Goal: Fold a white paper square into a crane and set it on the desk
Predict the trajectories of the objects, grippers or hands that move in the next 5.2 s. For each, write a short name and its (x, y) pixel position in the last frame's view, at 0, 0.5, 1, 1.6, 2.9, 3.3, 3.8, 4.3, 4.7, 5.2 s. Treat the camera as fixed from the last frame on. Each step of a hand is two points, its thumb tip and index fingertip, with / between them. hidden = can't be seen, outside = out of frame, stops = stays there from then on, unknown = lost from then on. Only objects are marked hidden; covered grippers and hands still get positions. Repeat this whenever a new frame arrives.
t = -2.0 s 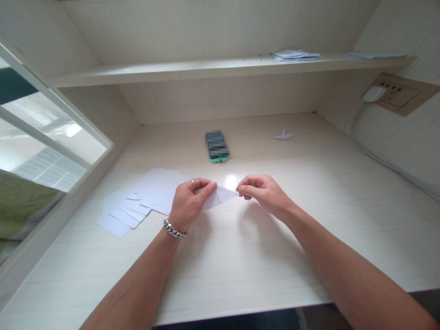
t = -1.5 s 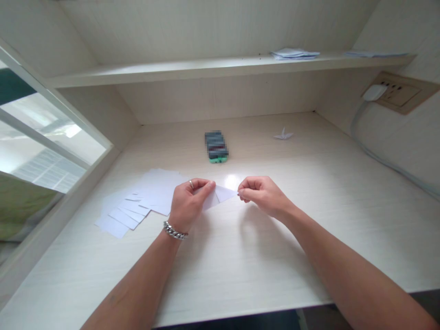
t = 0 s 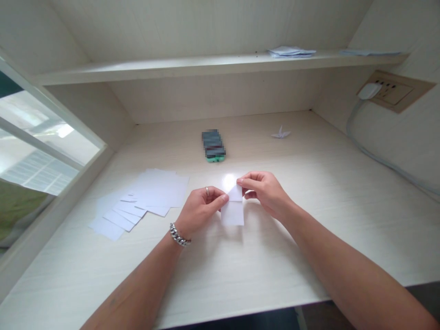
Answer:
folded white paper square: (233, 207) (229, 199) (229, 220) (240, 209) (224, 207) (223, 206) stops
left hand: (230, 197)/(229, 204) (226, 191)/(225, 197) (229, 196)/(225, 203) (228, 202)/(231, 198) (220, 198)/(223, 195) (225, 198)/(222, 193) (225, 194)/(221, 189) (223, 191)/(220, 187) (226, 195)/(221, 187) (221, 188)/(221, 184)
right hand: (236, 181)/(238, 188) (229, 192)/(234, 199) (225, 211)/(236, 215) (229, 193)/(233, 203) (232, 204)/(223, 196) (226, 199)/(224, 197) stops

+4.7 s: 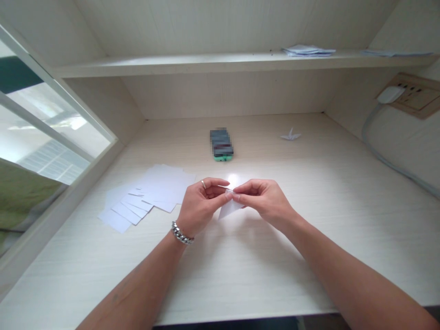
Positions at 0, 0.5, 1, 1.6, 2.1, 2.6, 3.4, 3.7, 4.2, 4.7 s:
folded white paper square: (229, 205) (228, 203) (227, 204) (225, 199) (227, 196) (225, 198) (219, 203) (225, 199) (222, 197) (222, 194)
left hand: (235, 195)/(230, 186) (230, 187)/(229, 183) (234, 190)/(228, 188) (230, 187)/(222, 180) (235, 191)/(229, 187) (234, 190)/(231, 187) (223, 178)/(222, 180) (234, 191)/(227, 187) stops

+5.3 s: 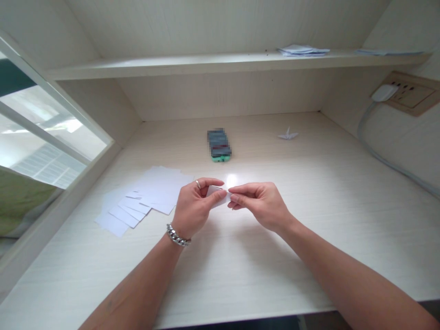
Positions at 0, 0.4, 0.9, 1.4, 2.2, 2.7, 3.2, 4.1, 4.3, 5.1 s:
folded white paper square: (220, 196) (222, 198) (221, 200) (221, 200) (220, 197) (221, 199) (221, 203) (227, 204) (227, 205) (222, 199)
left hand: (228, 192)/(224, 186) (229, 194)/(226, 187) (229, 194)/(227, 190) (229, 193)/(226, 189) (228, 191)/(222, 184) (229, 192)/(225, 187) (231, 192)/(226, 188) (232, 194)/(224, 188) (231, 194)/(222, 188) (225, 187)/(212, 181)
right hand: (231, 198)/(227, 194) (235, 193)/(230, 194) (229, 201)/(226, 200) (228, 201)/(226, 200) (230, 195)/(234, 208) (229, 194)/(235, 208) (227, 197)/(232, 207) (231, 197)/(234, 205) (230, 197)/(232, 204) (235, 194)/(238, 203)

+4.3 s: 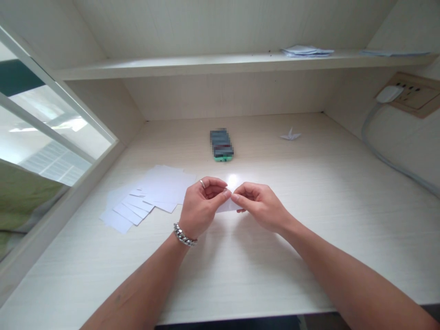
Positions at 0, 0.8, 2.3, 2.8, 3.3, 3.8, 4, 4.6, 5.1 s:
folded white paper square: (229, 204) (224, 198) (226, 196) (227, 200) (214, 191) (226, 197) (215, 189) (238, 205) (251, 191)
left hand: (233, 193)/(225, 187) (227, 186)/(215, 180) (230, 188)/(220, 181) (236, 196)/(227, 188) (221, 185)/(209, 177) (233, 191)/(222, 183) (223, 184)/(213, 176) (237, 194)/(237, 198) (233, 198)/(235, 201)
right hand: (233, 196)/(234, 204) (237, 193)/(240, 203) (238, 194)/(240, 201) (236, 198)/(239, 205) (246, 195)/(246, 199) (243, 200)/(244, 205) (244, 194)/(244, 198) (238, 188)/(238, 192) (253, 172)/(254, 178)

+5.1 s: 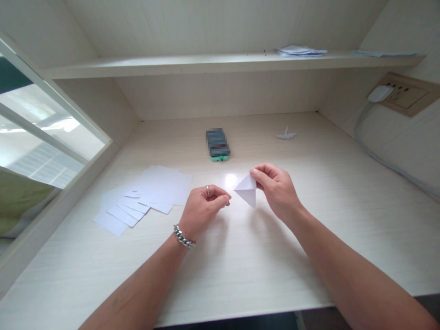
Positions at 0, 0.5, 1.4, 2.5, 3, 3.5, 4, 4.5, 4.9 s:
folded white paper square: (247, 191) (244, 197) (244, 194) (225, 193) (234, 188) (229, 211) (234, 192) (228, 185) (225, 187)
left hand: (230, 198)/(232, 201) (235, 199)/(235, 203) (234, 196)/(235, 201) (234, 195)/(235, 193) (231, 190)/(229, 193) (234, 194)/(231, 201) (231, 189)/(228, 193) (230, 189)/(223, 188) (226, 183)/(220, 186)
right hand: (250, 172)/(251, 178) (245, 176)/(246, 183) (246, 175)/(247, 181) (236, 196)/(228, 195) (233, 191)/(234, 195) (229, 209)/(237, 215) (232, 194)/(234, 201) (235, 190)/(230, 192) (229, 196)/(225, 189)

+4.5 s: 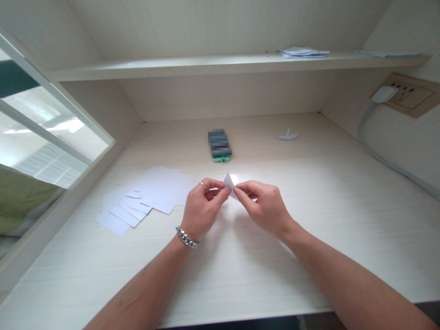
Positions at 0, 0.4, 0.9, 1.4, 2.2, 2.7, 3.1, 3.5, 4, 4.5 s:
folded white paper square: (229, 186) (227, 188) (226, 186) (232, 187) (239, 191) (237, 198) (237, 203) (238, 204) (239, 206) (240, 208)
left hand: (232, 190)/(224, 189) (228, 185)/(221, 187) (228, 185)/(223, 185) (233, 194)/(228, 181) (220, 180)/(232, 182) (232, 197)/(233, 185) (236, 201)/(233, 189) (234, 195)/(234, 189) (236, 200)/(233, 192) (236, 197)/(233, 194)
right hand: (236, 192)/(231, 193) (231, 197)/(226, 190) (232, 193)/(227, 190) (236, 194)/(230, 188) (245, 190)/(236, 186) (246, 194)/(234, 186) (243, 198)/(234, 191) (243, 197)/(235, 190) (239, 201)/(232, 193) (240, 201)/(235, 197)

